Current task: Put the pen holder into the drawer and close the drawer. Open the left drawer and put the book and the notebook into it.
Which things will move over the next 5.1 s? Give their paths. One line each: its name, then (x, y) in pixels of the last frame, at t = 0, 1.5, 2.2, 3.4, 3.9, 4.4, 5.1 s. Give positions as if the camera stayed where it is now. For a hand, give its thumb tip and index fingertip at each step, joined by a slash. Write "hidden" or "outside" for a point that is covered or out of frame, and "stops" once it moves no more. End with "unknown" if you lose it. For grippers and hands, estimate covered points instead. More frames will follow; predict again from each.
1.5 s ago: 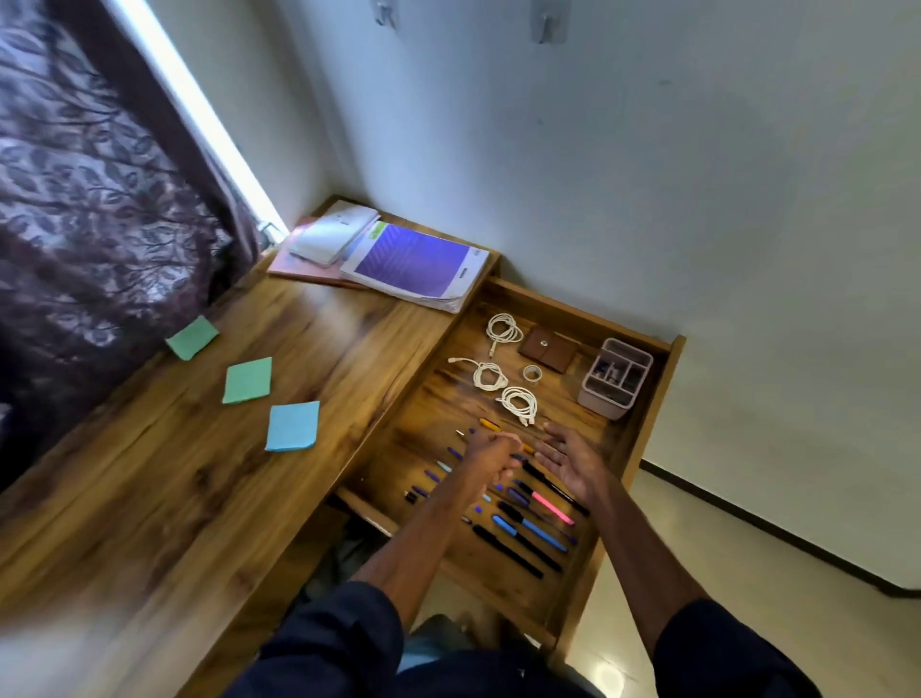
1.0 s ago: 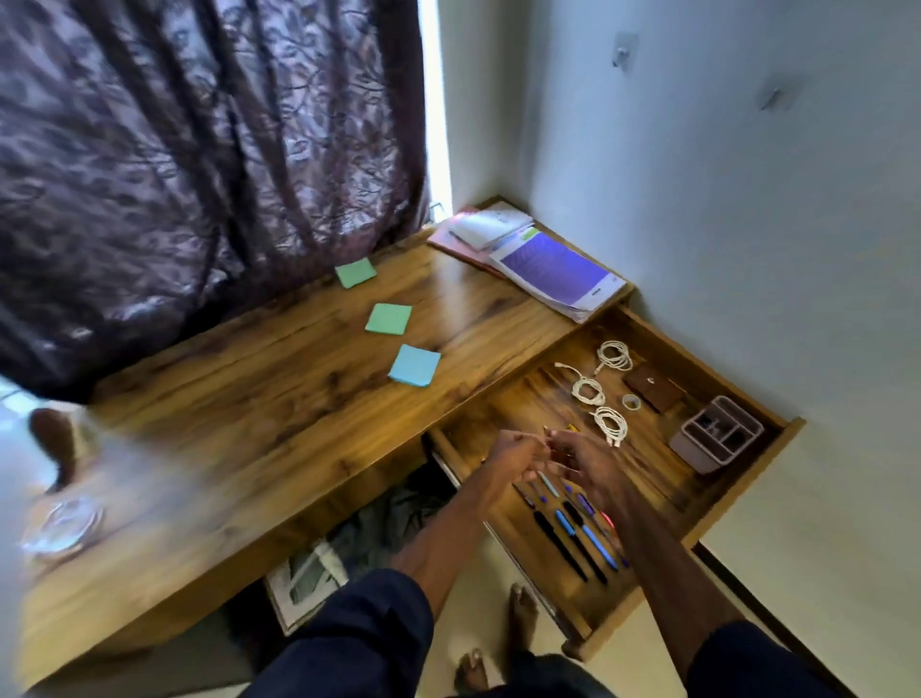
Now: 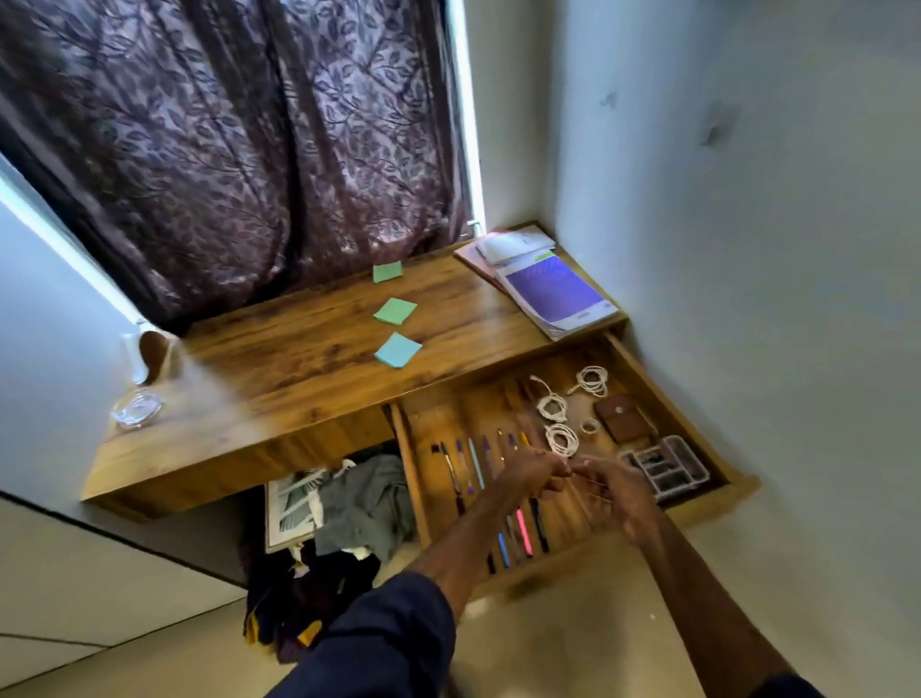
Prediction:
wooden drawer with pens and cables: (554, 468) (541, 453) (518, 409) (528, 388) stops
left hand: (564, 471)/(569, 471) (571, 487)/(566, 510) (476, 383)/(474, 411) (420, 380)/(422, 391) (291, 427)/(293, 429) (238, 444)/(233, 441) (239, 448)/(232, 451)
right hand: (581, 469)/(576, 463) (598, 468)/(601, 484) (537, 365)/(541, 395) (452, 357)/(447, 362) (323, 383)/(318, 384) (281, 428)/(278, 428) (257, 453)/(253, 455)

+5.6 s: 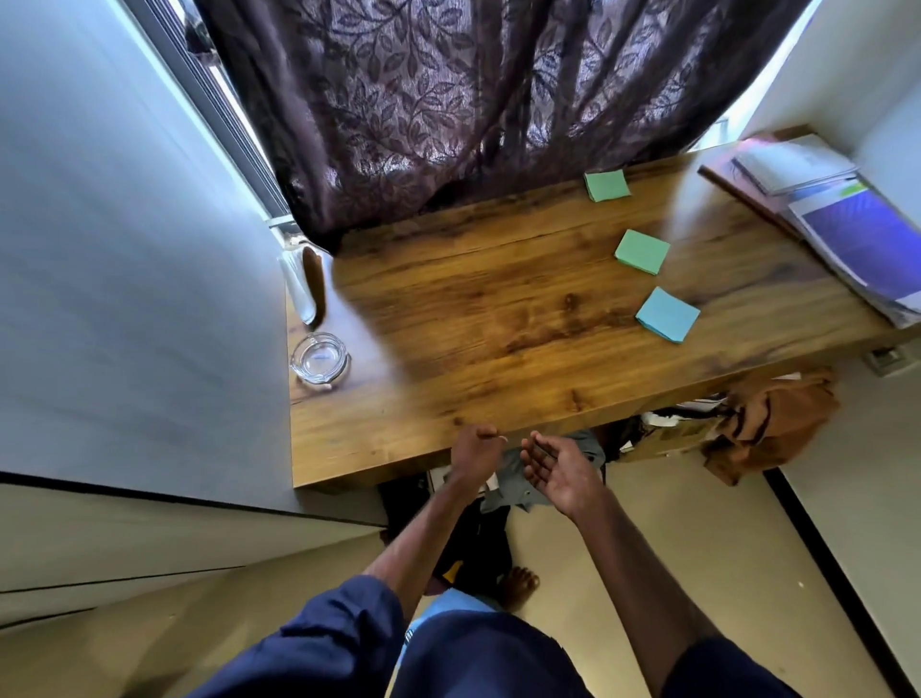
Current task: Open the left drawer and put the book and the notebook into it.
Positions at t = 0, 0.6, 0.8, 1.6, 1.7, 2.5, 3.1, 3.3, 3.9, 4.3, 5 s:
wide wooden desk drawer: (468, 450) (463, 451) (461, 452) (498, 471) (500, 473) (495, 496) (506, 542) (510, 555) (475, 493) stops
left hand: (503, 444)/(499, 449) (432, 474)/(456, 459) (426, 464)/(442, 451) (453, 520)/(481, 514) (496, 515)/(511, 517) (540, 522)/(528, 543) (602, 689)/outside outside outside (791, 627)/(781, 636) outside
right hand: (536, 439)/(528, 440) (564, 421)/(526, 431) (567, 422)/(528, 426) (579, 479)/(555, 489) (573, 493)/(562, 499) (556, 515)/(562, 523) (607, 675)/(619, 674) outside outside (853, 653)/(832, 644) outside

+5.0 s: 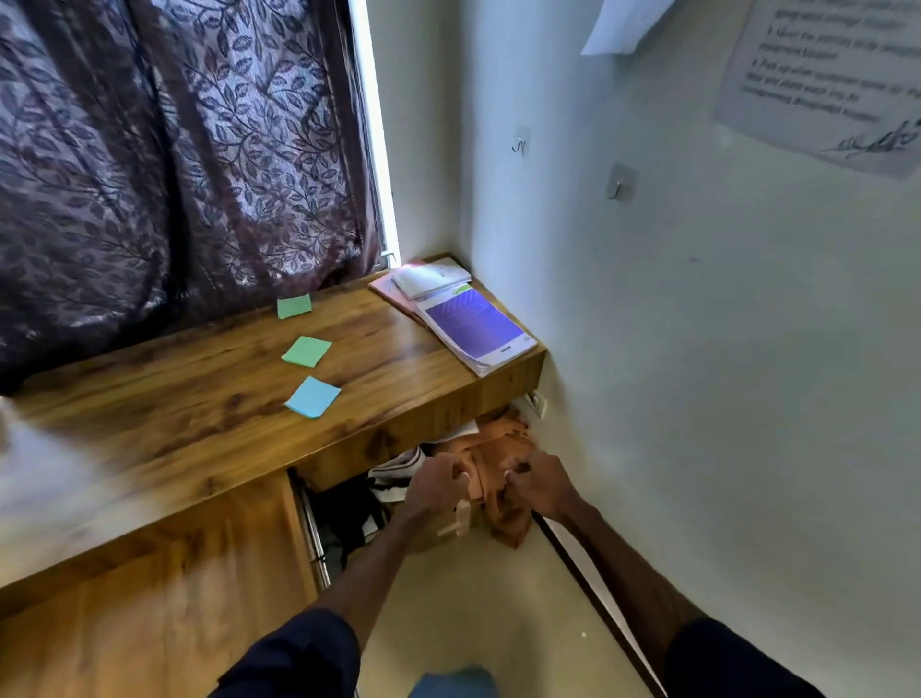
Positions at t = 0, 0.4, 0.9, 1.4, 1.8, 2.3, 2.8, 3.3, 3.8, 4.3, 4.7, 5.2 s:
purple "undefeated" book: (475, 327) (475, 327) (475, 327) (473, 336) (463, 329) (455, 357) (438, 434) (369, 488) (274, 513) (186, 646) (133, 673) outside
left hand: (462, 480)/(461, 490) (456, 387)/(459, 387) (444, 334)/(448, 332) (445, 351)/(445, 334) (447, 341)/(450, 336) (432, 364)/(426, 368) (415, 455)/(410, 458) (351, 454)/(363, 467) (181, 496)/(202, 505) (84, 648)/(93, 644) (42, 666)/(32, 664) outside
right hand: (509, 474)/(505, 475) (498, 394)/(495, 393) (480, 335)/(491, 327) (478, 323)/(506, 315) (465, 294)/(472, 292) (465, 323)/(466, 314) (465, 412)/(466, 400) (386, 472)/(377, 443) (245, 512)/(286, 476) (153, 630)/(171, 618) (112, 695)/(115, 668) outside/(83, 685)

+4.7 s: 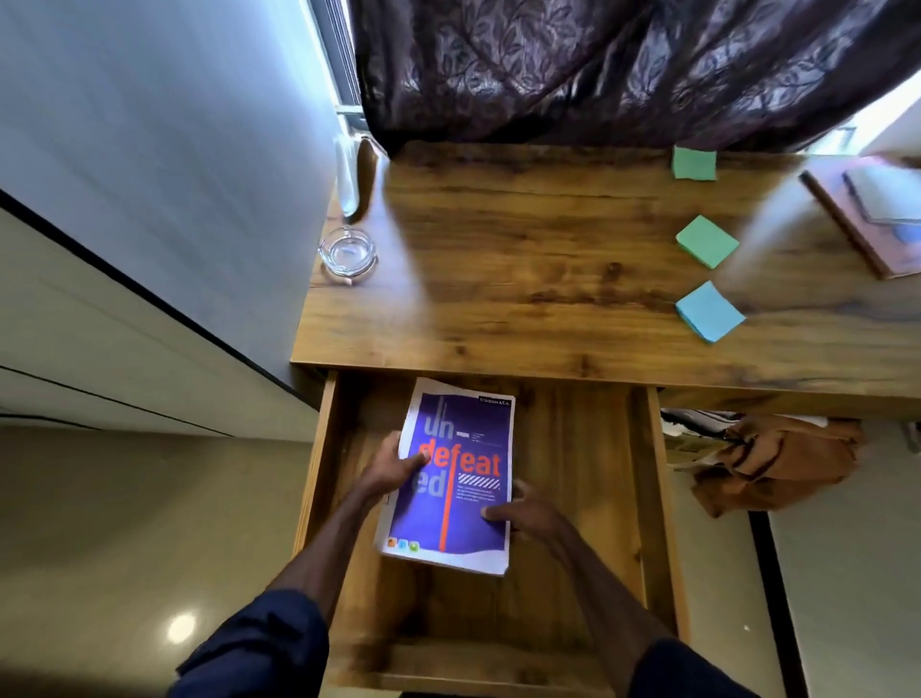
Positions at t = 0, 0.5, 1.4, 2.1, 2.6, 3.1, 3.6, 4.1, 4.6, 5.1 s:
purple "undefeated" book: (452, 476) (411, 469) (385, 464) (375, 432) stops
pink book: (871, 219) (871, 219) (871, 219) (871, 219) (871, 219) (871, 219) (871, 219) (878, 226) (877, 225) (881, 201)
left hand: (432, 460)/(417, 448) (382, 483)/(358, 452) (416, 491)/(412, 452) (744, 535)/(745, 497) outside outside (920, 274)/(891, 255) (904, 237)/(852, 218) (909, 209)/(876, 222) outside
right hand: (490, 527)/(491, 502) (430, 507)/(443, 483) (459, 495)/(467, 453) (806, 544)/(805, 500) outside outside outside outside/(916, 247) (907, 259)/(912, 237) outside

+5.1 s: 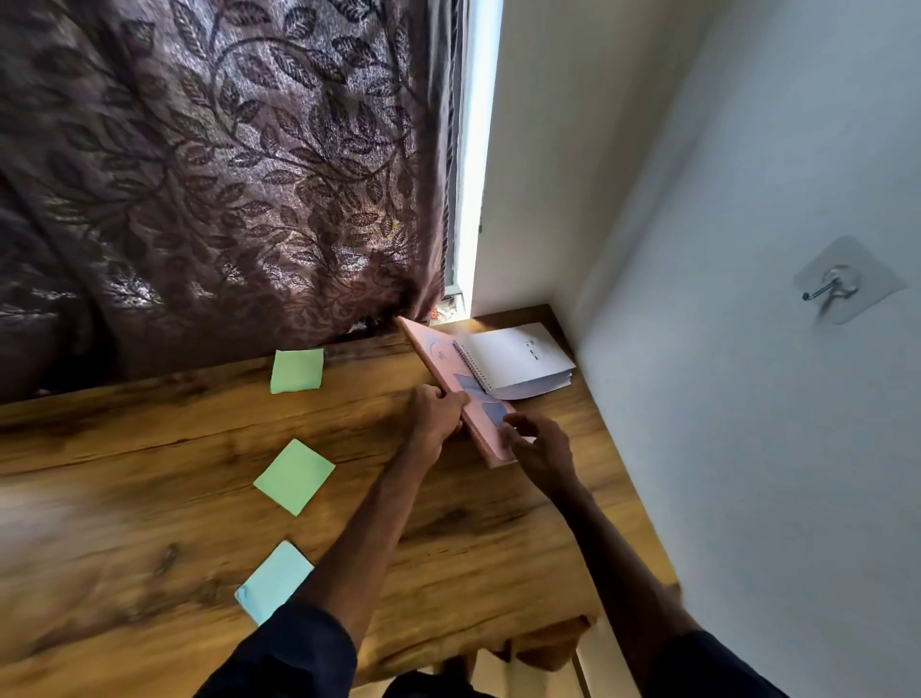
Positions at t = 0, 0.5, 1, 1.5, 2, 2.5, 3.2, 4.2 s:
pink book: (463, 390) (437, 459) (448, 583) (415, 677) outside outside outside outside
left hand: (465, 393)/(454, 396) (400, 499)/(395, 501) outside outside outside outside outside outside
right hand: (504, 426)/(501, 423) (483, 523)/(485, 519) outside outside outside outside outside outside

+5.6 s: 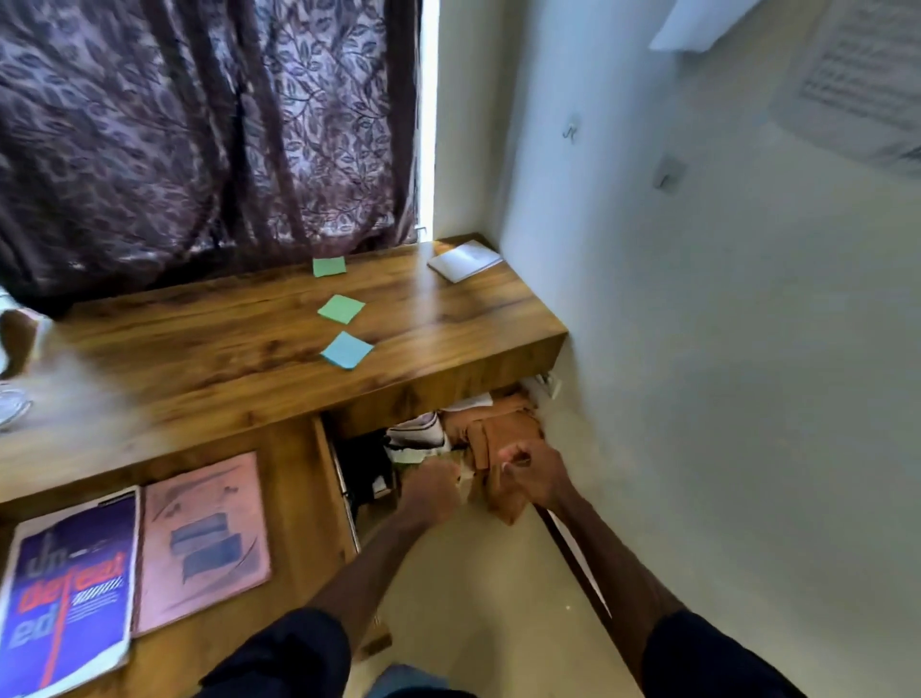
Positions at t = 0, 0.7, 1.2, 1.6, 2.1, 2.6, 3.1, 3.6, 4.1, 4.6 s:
small black and white spiral notebook: (465, 260) (465, 260) (465, 260) (465, 260) (466, 259) (462, 254) (457, 269) (457, 281) (453, 279) (458, 363)
left hand: (459, 487)/(454, 489) (528, 338)/(529, 338) (486, 285)/(484, 285) (458, 283)/(454, 282) (459, 267)/(426, 249) (450, 260)/(431, 245) (429, 268)/(428, 255) (420, 262)/(416, 270) (452, 252)/(459, 272) (435, 359)/(437, 362)
right hand: (511, 468)/(504, 461) (565, 329)/(560, 325) (513, 275)/(511, 272) (485, 281)/(484, 277) (473, 289)/(479, 277) (472, 290)/(482, 279) (479, 258)/(485, 248) (481, 264)/(481, 268) (485, 297)/(474, 276) (515, 364)/(505, 354)

